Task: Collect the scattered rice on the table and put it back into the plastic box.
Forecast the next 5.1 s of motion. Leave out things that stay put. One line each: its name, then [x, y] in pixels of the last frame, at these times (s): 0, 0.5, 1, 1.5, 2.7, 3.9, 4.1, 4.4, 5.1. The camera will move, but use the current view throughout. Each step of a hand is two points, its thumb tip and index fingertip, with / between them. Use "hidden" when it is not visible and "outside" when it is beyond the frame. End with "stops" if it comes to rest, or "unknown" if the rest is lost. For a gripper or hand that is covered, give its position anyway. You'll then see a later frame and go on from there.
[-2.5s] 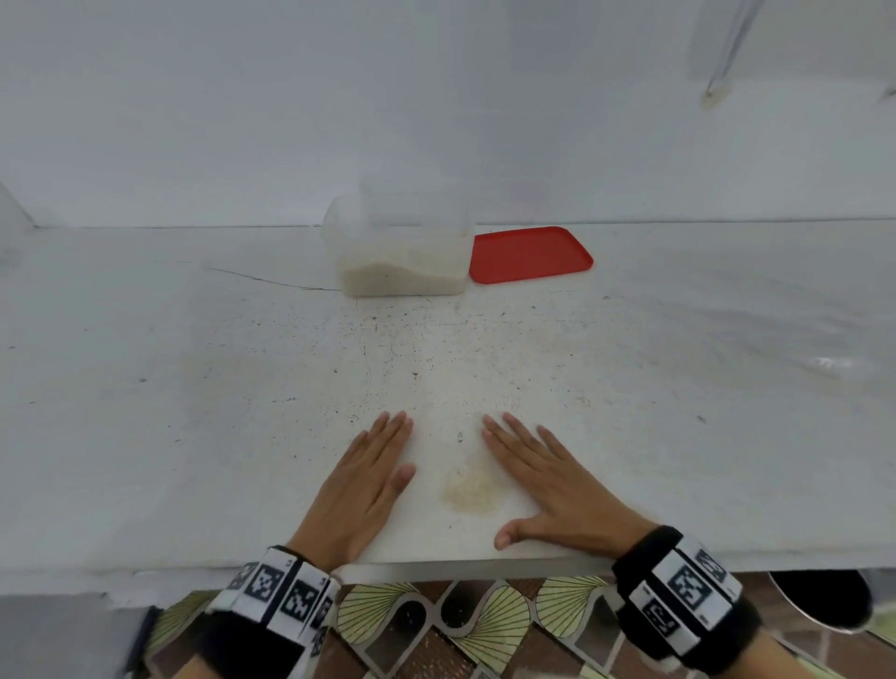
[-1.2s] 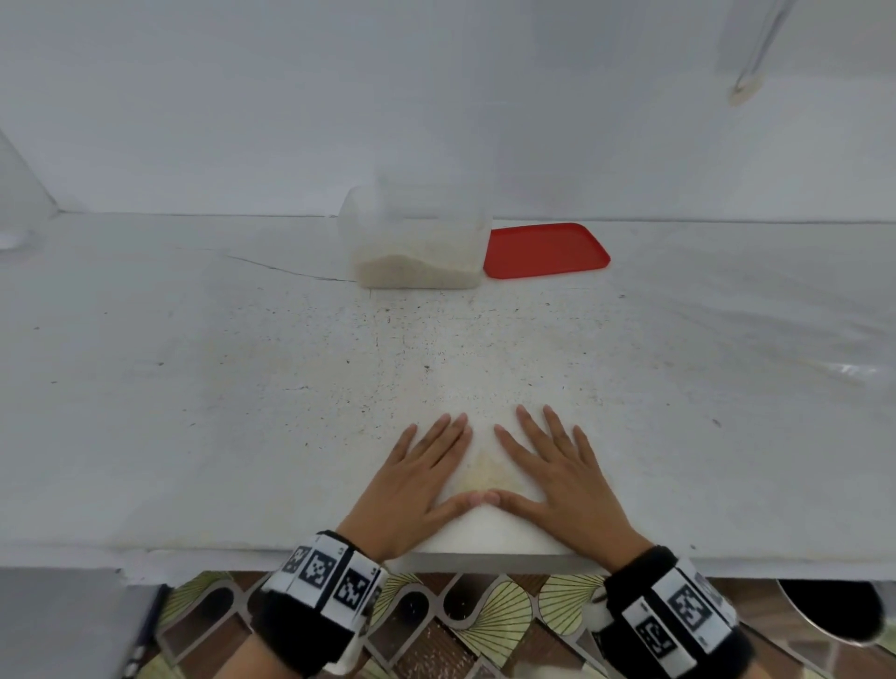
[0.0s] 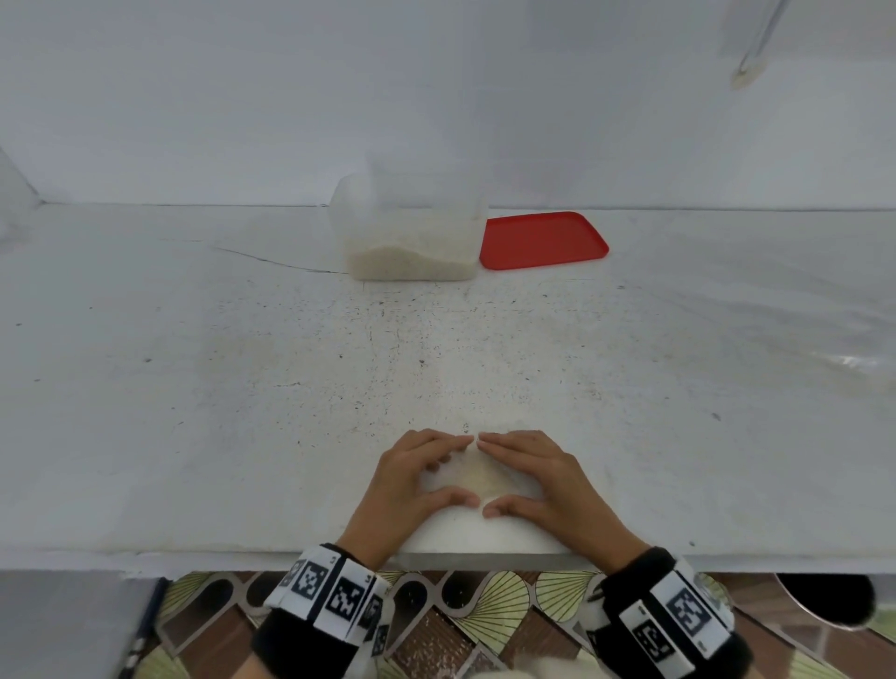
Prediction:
left hand: [482, 500]/[479, 442] [480, 494]/[478, 455] [475, 479]/[473, 454] [474, 467]/[472, 452] [419, 394]/[420, 389] [391, 192]/[392, 190] [390, 195]/[390, 195] [381, 212]/[400, 218] [381, 214]/[392, 218]
right hand: [480, 507]/[470, 436] [482, 501]/[474, 444] [476, 483]/[468, 452] [477, 467]/[470, 455] [500, 392]/[490, 380] [439, 191]/[434, 190] [442, 196]/[439, 196] [462, 205]/[443, 215] [450, 216]/[449, 216]

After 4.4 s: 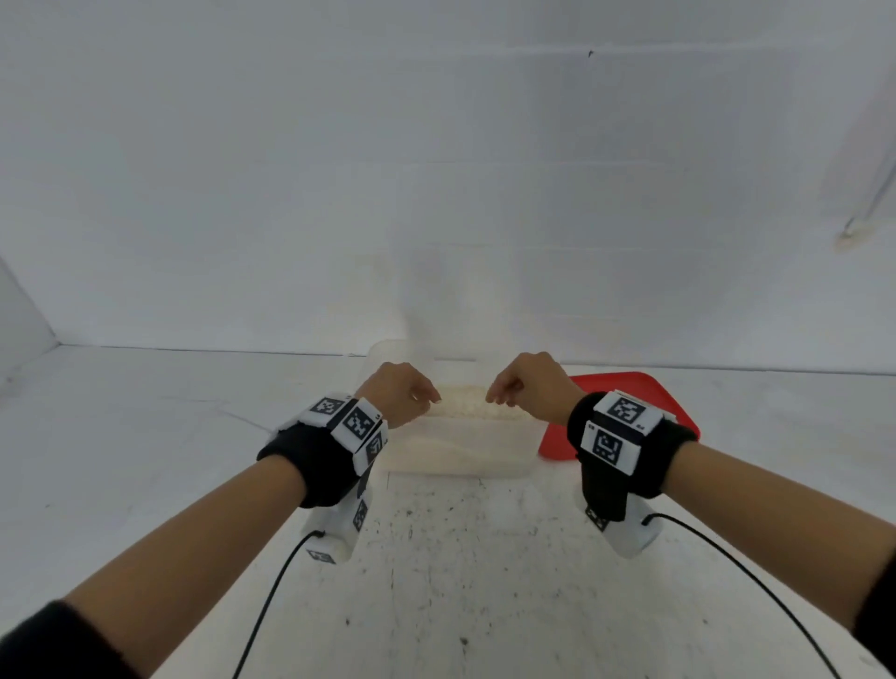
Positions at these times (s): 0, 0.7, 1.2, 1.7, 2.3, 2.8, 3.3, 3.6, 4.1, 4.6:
left hand: [416, 396]/[438, 400] [416, 403]/[429, 408] [400, 396]/[430, 398] [418, 496]/[442, 486] [506, 579]/[500, 503] outside outside/[537, 641] outside outside outside
right hand: [517, 391]/[492, 401] [504, 411]/[502, 411] [542, 453]/[513, 406] [530, 560]/[541, 484] outside outside outside outside outside outside

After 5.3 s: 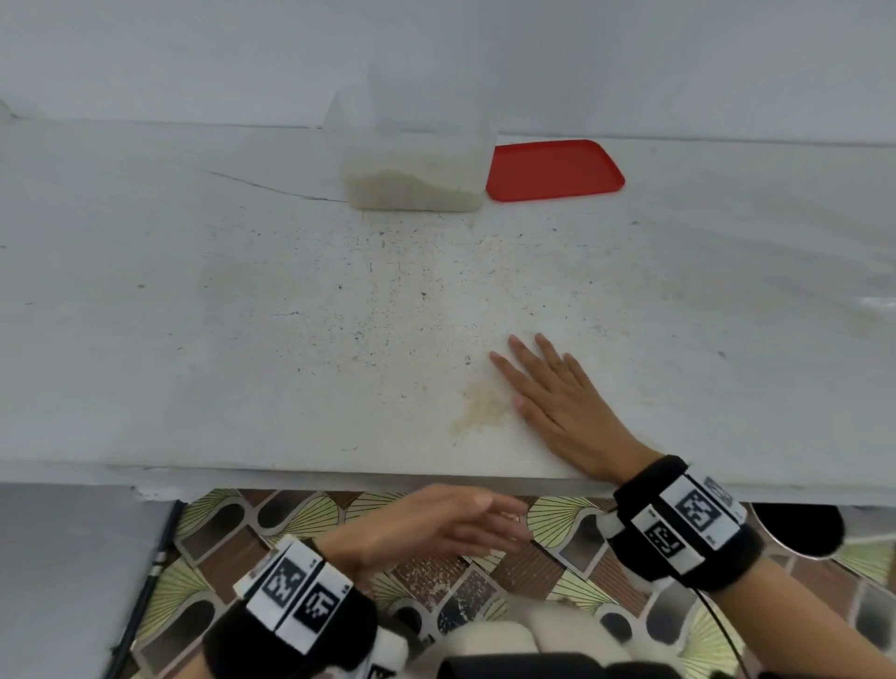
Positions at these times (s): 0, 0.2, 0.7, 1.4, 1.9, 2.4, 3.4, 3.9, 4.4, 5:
small pile of white rice: [480, 409] [475, 411] [466, 413] [460, 413] [461, 417] [459, 419] [453, 427] [460, 430] [460, 430] [454, 446]
left hand: [490, 496]/[527, 507] [456, 440]/[497, 447] [468, 523]/[499, 559] [486, 485]/[526, 510] [491, 495]/[529, 513] [477, 492]/[521, 527] unknown
right hand: [513, 399]/[495, 350] [492, 407]/[471, 357] [491, 403]/[473, 353] [481, 420]/[460, 363] [472, 412]/[438, 376] [473, 414]/[439, 379] [475, 431]/[436, 388] [470, 384]/[457, 333] [485, 400]/[462, 351] [476, 453]/[430, 420]

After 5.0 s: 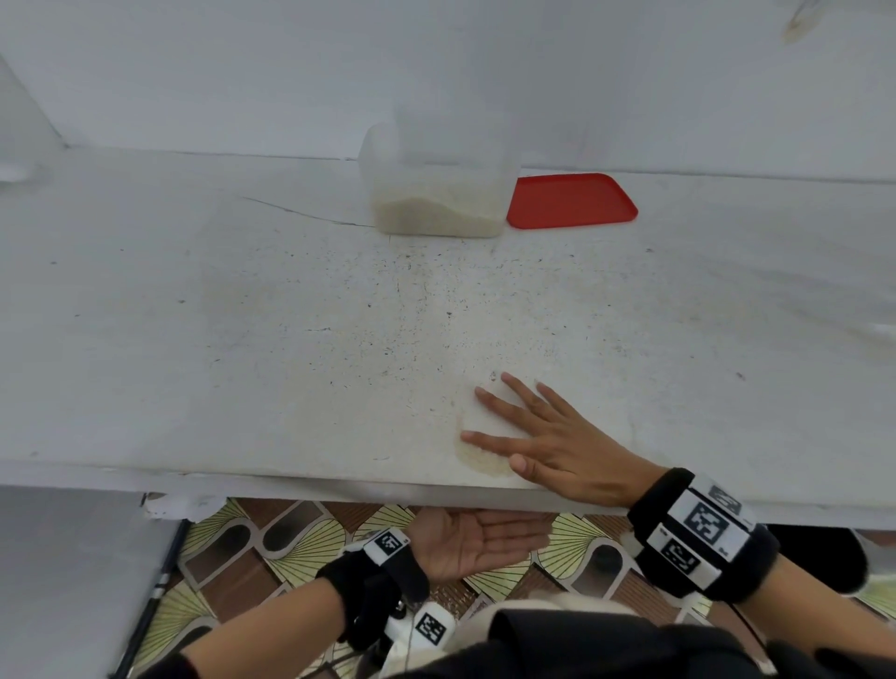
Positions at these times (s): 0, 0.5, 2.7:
small pile of white rice: [484, 458] [478, 466] [473, 477]
right hand: [508, 463]/[460, 432] [503, 471]/[455, 440] [499, 486]/[450, 454]

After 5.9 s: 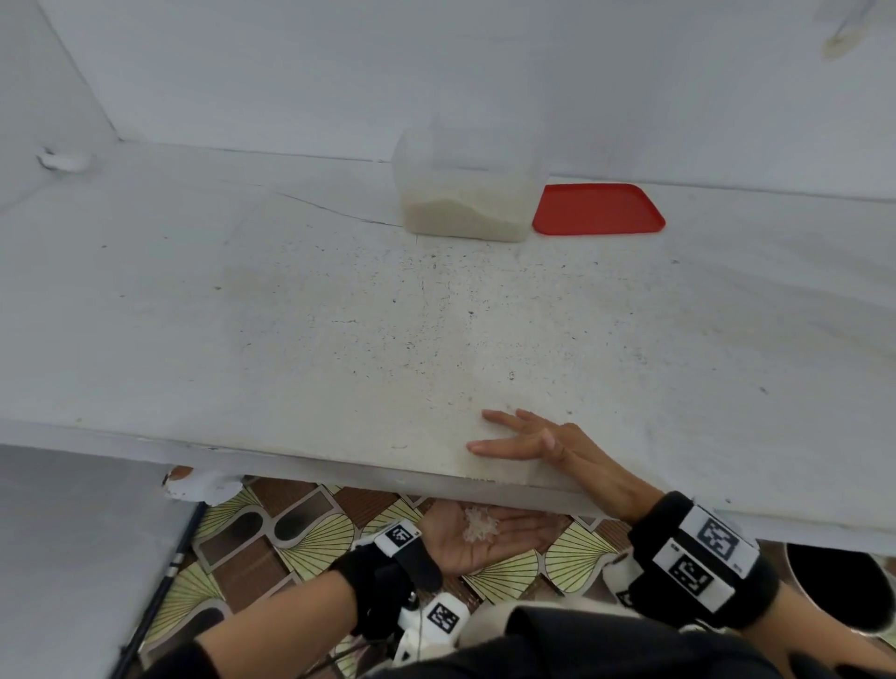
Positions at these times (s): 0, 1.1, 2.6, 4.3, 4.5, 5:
right hand: [545, 417]/[473, 438] [485, 513]/[493, 426] [495, 526]/[455, 459] [501, 521]/[475, 507] [513, 533]/[496, 532] [585, 399]/[604, 354]

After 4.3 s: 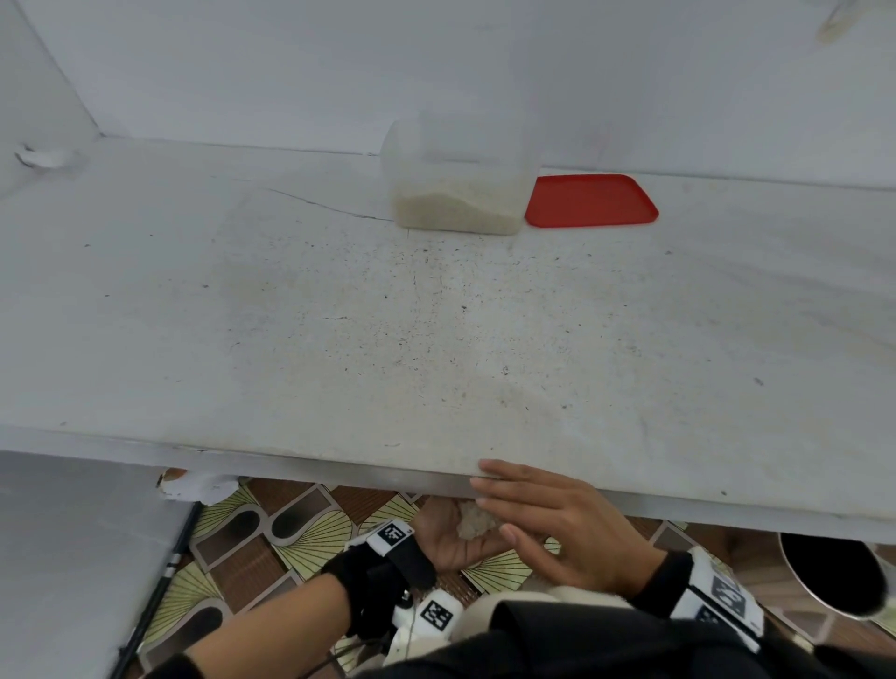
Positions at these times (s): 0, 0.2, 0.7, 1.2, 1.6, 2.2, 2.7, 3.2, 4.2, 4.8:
small pile of white rice: hidden hidden hidden hidden hidden hidden hidden hidden [397, 91] [431, 91]
right hand: [496, 518]/[470, 504] [507, 530]/[490, 528] [579, 393]/[598, 347] [511, 407]/[505, 353] [486, 523]/[453, 449] [469, 541]/[443, 509] [527, 452]/[499, 440] [548, 420]/[529, 407] unknown

